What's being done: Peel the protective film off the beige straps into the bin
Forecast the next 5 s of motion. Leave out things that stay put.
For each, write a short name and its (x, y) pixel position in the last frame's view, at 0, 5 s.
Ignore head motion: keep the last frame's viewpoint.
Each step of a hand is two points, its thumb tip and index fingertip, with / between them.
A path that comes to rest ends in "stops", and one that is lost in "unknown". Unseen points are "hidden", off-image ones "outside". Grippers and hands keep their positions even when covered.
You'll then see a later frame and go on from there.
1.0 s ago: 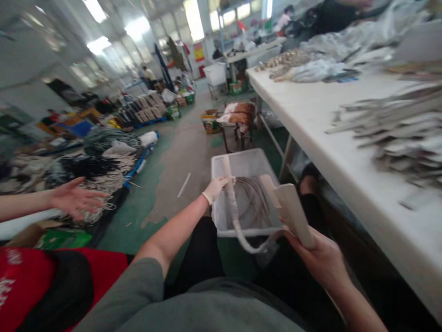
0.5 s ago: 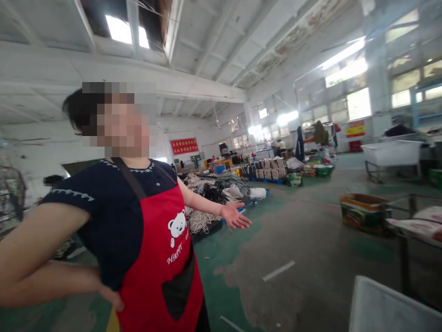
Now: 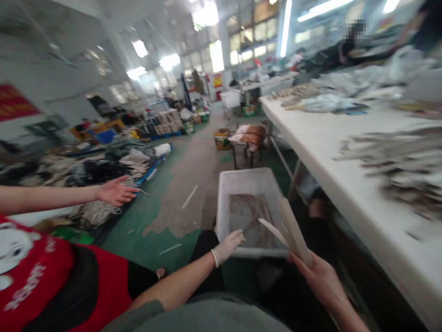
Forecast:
left hand: (244, 234)/(243, 230) (393, 236)/(376, 238)

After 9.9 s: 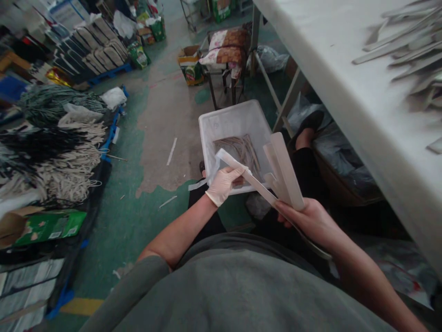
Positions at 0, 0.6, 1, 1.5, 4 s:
bunch of beige straps: (285, 177) (269, 170) (262, 176) (265, 184) (323, 188)
beige strap: (257, 184) (247, 175) (242, 182) (249, 193) (245, 224)
clear plastic film strip: (213, 171) (228, 159) (229, 174) (228, 178) (245, 224)
left hand: (248, 168)/(248, 171) (255, 180)/(256, 184) (245, 179)/(247, 182) (248, 188)/(246, 190) (238, 163)/(241, 162)
right hand: (272, 200)/(279, 215) (266, 196)/(271, 208) (264, 198)/(268, 210) (266, 206)/(270, 216) (299, 213)/(301, 223)

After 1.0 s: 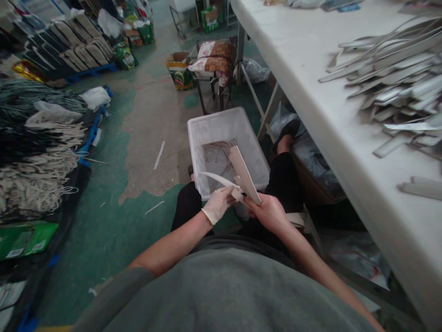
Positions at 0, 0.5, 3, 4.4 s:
bunch of beige straps: (246, 179) (248, 187) (296, 189) (283, 157)
beige strap: (228, 185) (234, 196) (230, 225) (249, 212)
clear plastic film strip: (215, 178) (215, 181) (230, 225) (249, 212)
left hand: (230, 182)/(232, 185) (233, 190)/(232, 192) (224, 167)/(227, 166) (266, 207)/(261, 206)
right hand: (248, 200)/(251, 211) (250, 207)/(253, 216) (276, 212)/(279, 221) (268, 183)/(263, 184)

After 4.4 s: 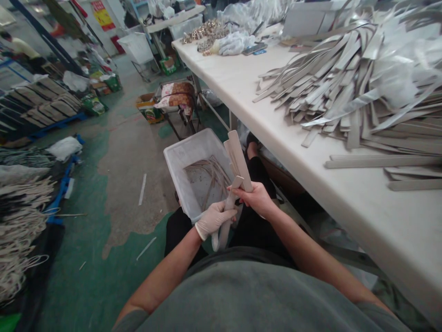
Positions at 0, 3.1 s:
bunch of beige straps: (239, 164) (262, 160)
left hand: (238, 211)/(237, 211) (224, 199)/(230, 208)
right hand: (233, 189)/(232, 191) (272, 168)/(270, 172)

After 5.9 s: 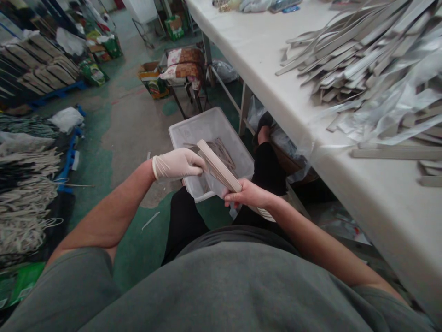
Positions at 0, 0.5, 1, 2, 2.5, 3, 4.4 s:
bunch of beige straps: (221, 170) (224, 164) (233, 153) (244, 180) (239, 184) (241, 179) (260, 178)
clear plastic film strip: (213, 183) (213, 174) (229, 185) (208, 180) (214, 177) (221, 178) (218, 181)
left hand: (200, 173)/(206, 173) (178, 139)/(180, 139) (235, 194)/(235, 193) (207, 175)/(208, 178) (213, 174)/(216, 177) (230, 184)/(227, 184) (221, 181)/(222, 184)
right hand: (224, 199)/(223, 199) (225, 194)/(229, 198) (226, 174)/(228, 178) (248, 198)/(248, 209) (245, 199)/(245, 218) (245, 194)/(241, 210) (255, 198)/(258, 205)

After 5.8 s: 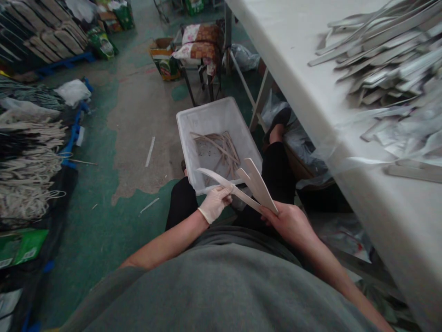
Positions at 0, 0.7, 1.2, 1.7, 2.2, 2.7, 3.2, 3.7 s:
bunch of beige straps: (260, 187) (261, 182) (269, 184) (261, 187) (285, 184) (240, 228) (342, 251) (280, 163)
beige strap: (236, 192) (238, 191) (244, 193) (249, 204) (242, 201) (239, 192) (229, 207) (233, 215)
clear plastic film strip: (211, 175) (216, 175) (222, 177) (237, 191) (231, 189) (238, 191) (229, 207) (233, 215)
left hand: (235, 188)/(233, 190) (232, 182)/(227, 184) (230, 180)/(229, 180) (249, 200)/(245, 201) (239, 195)/(237, 195) (244, 197)/(250, 200) (190, 154)/(195, 150) (240, 199)/(243, 200)
right hand: (258, 205)/(259, 215) (257, 200)/(257, 209) (263, 205)/(264, 214) (259, 210)/(258, 216) (268, 205)/(261, 201) (254, 209)/(245, 205) (305, 259)/(296, 260) (264, 186)/(259, 186)

